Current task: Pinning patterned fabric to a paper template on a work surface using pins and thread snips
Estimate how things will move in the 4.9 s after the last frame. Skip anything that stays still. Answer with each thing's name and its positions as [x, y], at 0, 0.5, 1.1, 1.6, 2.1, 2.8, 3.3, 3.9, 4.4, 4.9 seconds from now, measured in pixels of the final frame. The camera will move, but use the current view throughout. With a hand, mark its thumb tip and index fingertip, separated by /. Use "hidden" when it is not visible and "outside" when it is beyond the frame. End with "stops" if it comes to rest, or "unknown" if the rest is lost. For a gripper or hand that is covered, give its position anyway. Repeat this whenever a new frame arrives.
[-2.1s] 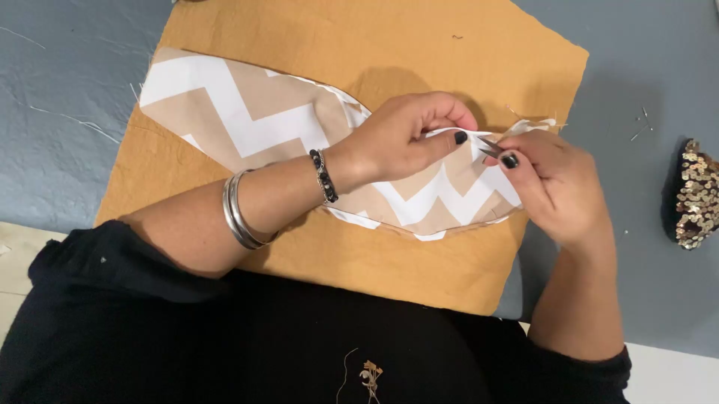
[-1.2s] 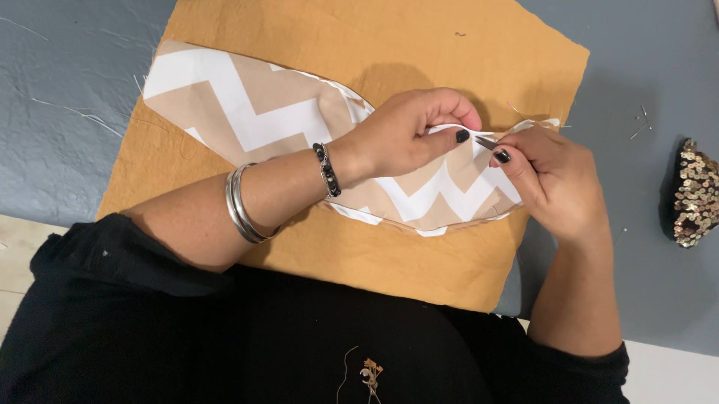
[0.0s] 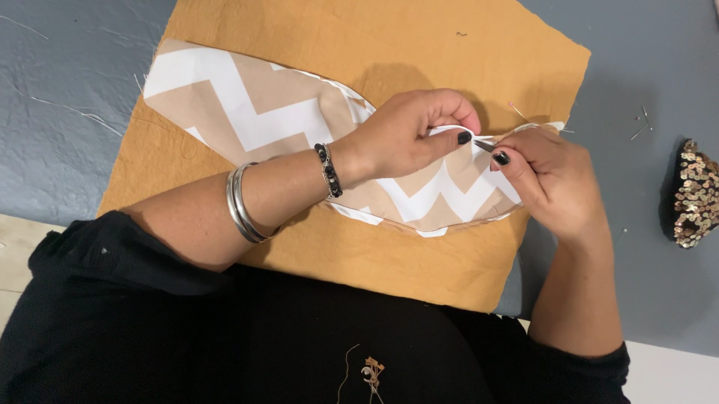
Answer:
blue-handled thread snips: [494, 149] [508, 162] [530, 153] [539, 140] [506, 152] [502, 153] [499, 153] [497, 151] stops
left hand: [462, 133]/[473, 136] [465, 139]/[472, 136] [472, 159]/[480, 132] [472, 133]/[474, 136] [473, 134]/[482, 134] [469, 133]/[482, 137] stops
right hand: [502, 151]/[496, 160] [506, 171]/[501, 170] [490, 141]/[494, 139] [515, 145]/[532, 123] [517, 152]/[508, 156] [514, 151]/[505, 156] [512, 150]/[502, 162] [509, 150]/[502, 155] [505, 151]/[501, 153] [504, 150]/[498, 161]

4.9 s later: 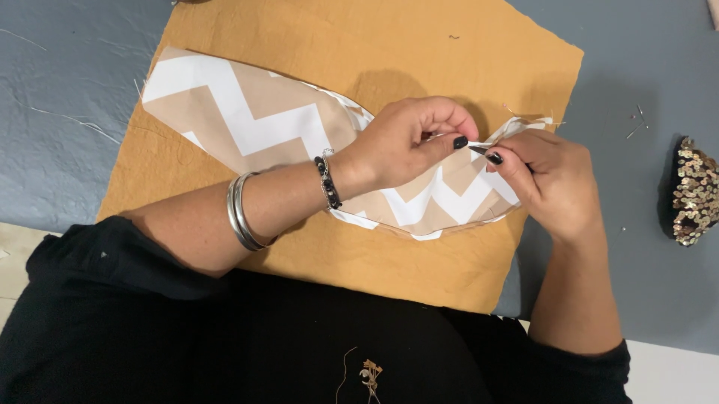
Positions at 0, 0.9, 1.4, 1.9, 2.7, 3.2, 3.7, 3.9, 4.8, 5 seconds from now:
beige and white chevron fabric piece: [327, 128] [326, 128] [323, 132] [392, 101] [400, 54] [414, 60] [419, 60] [417, 50] stops
blue-handled thread snips: [488, 151] [510, 166] [527, 144] [483, 173] [514, 153] [505, 151] [501, 143] [537, 134] [478, 149] [477, 148]
left hand: [458, 135]/[472, 142] [459, 152]/[465, 126] [457, 159]/[460, 130] [407, 106]/[388, 98] [465, 125]/[463, 102] [460, 138]/[453, 140] [456, 138]/[454, 131] [451, 135]/[450, 130] [455, 133]/[455, 122] [455, 133]/[455, 123]
right hand: [499, 150]/[493, 162] [484, 149]/[483, 145] [488, 140]/[488, 140] [442, 174]/[443, 174] [476, 147]/[479, 144] [475, 140]/[476, 135] [471, 130]/[473, 130] [540, 143]/[507, 139] [488, 151]/[471, 162] [488, 151]/[469, 162]

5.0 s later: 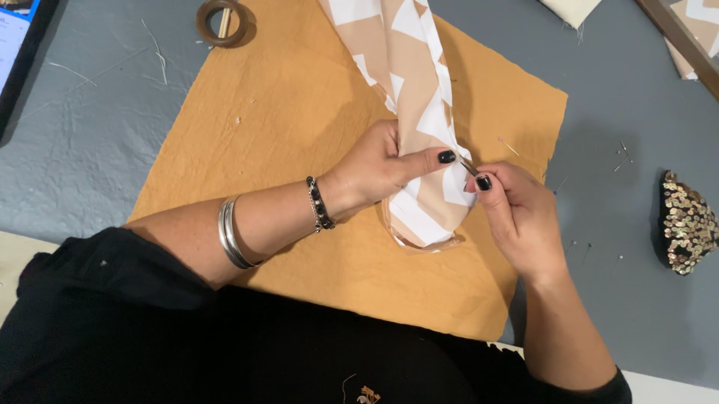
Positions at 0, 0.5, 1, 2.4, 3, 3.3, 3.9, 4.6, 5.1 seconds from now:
blue-handled thread snips: [474, 172] [475, 172] [474, 171] [505, 189] [505, 174] [494, 176] [471, 173] stops
left hand: [453, 156]/[453, 148] [452, 157]/[451, 149] [454, 160]/[453, 152] [457, 166]/[450, 170] [452, 162]/[452, 159] [447, 156]/[445, 156] stops
right hand: [485, 174]/[467, 185] [486, 167]/[466, 188] [481, 167]/[464, 194] [461, 173]/[469, 165] [470, 161]/[474, 158] [499, 166]/[475, 174] [479, 170]/[465, 184] [481, 166]/[461, 192] [475, 162]/[461, 194]

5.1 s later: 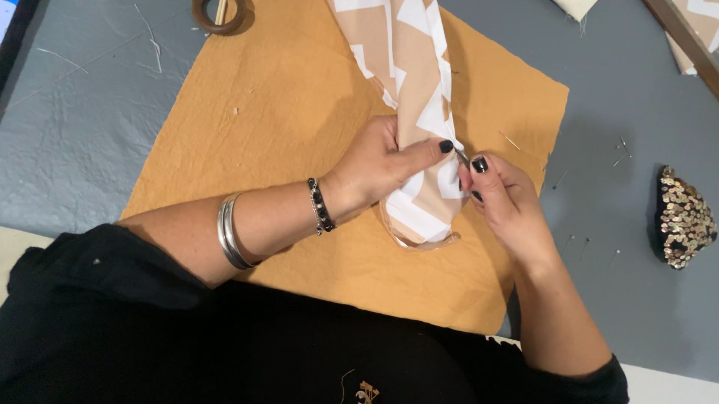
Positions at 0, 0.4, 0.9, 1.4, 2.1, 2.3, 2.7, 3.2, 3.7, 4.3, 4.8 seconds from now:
blue-handled thread snips: [469, 164] [488, 162] [506, 170] [509, 164] [474, 170] [474, 168] [473, 167] [472, 166] [467, 162] [507, 172] [516, 155]
right hand: [476, 156]/[462, 188] [501, 151]/[478, 184] [468, 151]/[474, 147] [474, 152]/[477, 151] [490, 165]/[463, 182] [490, 162]/[465, 184] [488, 161]/[464, 186] [488, 155]/[466, 185] [476, 156]/[467, 191] [465, 156]/[475, 140] [478, 151]/[479, 151]

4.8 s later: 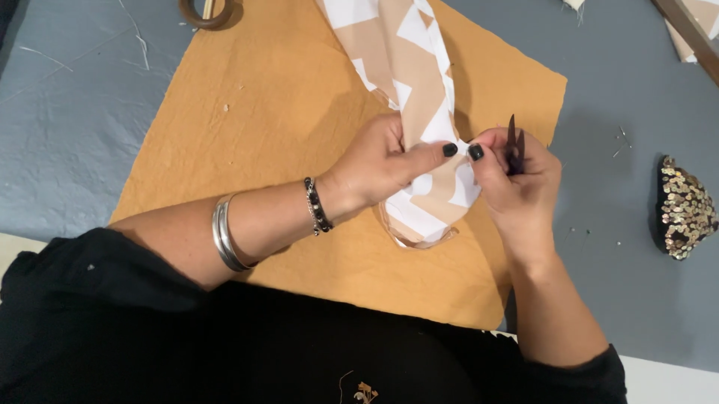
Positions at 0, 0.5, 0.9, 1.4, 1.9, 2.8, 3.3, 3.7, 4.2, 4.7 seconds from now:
blue-handled thread snips: [515, 149] [508, 159] [482, 168] [473, 164] [474, 162] [497, 158] [510, 157] [511, 159] [505, 174] [472, 160]
right hand: [476, 146]/[477, 146] [471, 151]/[473, 150] [498, 161]/[472, 175] [485, 157]/[467, 176] [488, 154]/[469, 179] [511, 144]/[489, 172] [478, 143]/[477, 142] [474, 147]/[477, 146] [528, 159]/[485, 174] [483, 156]/[464, 176]

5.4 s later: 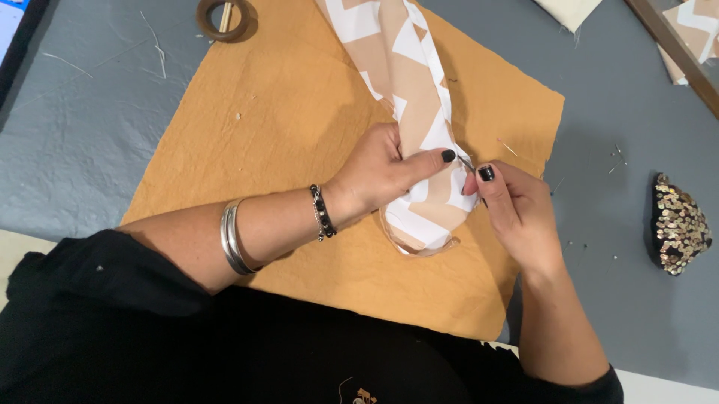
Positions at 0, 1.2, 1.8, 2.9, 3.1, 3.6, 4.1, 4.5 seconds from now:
blue-handled thread snips: [473, 171] [515, 187] [512, 165] [476, 174] stops
left hand: [448, 156]/[446, 155] [450, 163]/[446, 165] [458, 168]/[453, 170] [450, 155]/[447, 156] stops
right hand: [485, 166]/[465, 194] [508, 171]/[487, 168] [474, 156]/[477, 157] [491, 168]/[468, 193] [489, 167]/[466, 196] [485, 167]/[466, 198] stops

